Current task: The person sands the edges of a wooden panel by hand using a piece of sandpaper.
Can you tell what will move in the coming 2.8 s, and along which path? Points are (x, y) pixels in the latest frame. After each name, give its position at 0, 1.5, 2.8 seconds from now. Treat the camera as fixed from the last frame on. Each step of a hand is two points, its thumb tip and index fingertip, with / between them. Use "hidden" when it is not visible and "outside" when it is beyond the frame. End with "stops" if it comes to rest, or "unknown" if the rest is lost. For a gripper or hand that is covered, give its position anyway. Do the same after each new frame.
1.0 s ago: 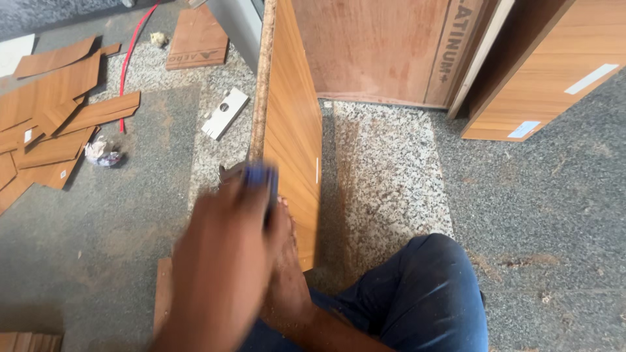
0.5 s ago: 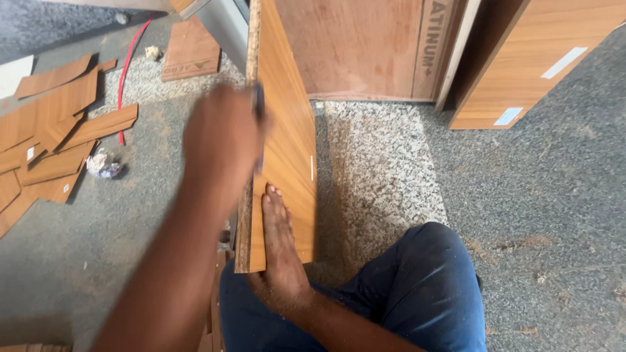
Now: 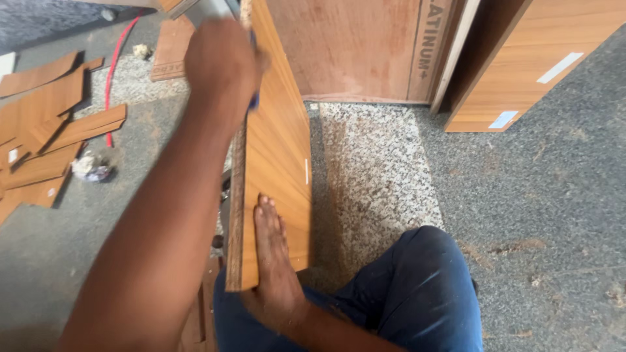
blue sanding block: (253, 70) (245, 154) (227, 102)
large laminated wooden panel: (274, 152) (273, 155) (268, 164)
left hand: (268, 54)/(244, 57) (259, 150)/(237, 152) (236, 85)/(224, 78)
right hand: (236, 275)/(261, 214) (232, 281)/(259, 215) (232, 304)/(243, 231)

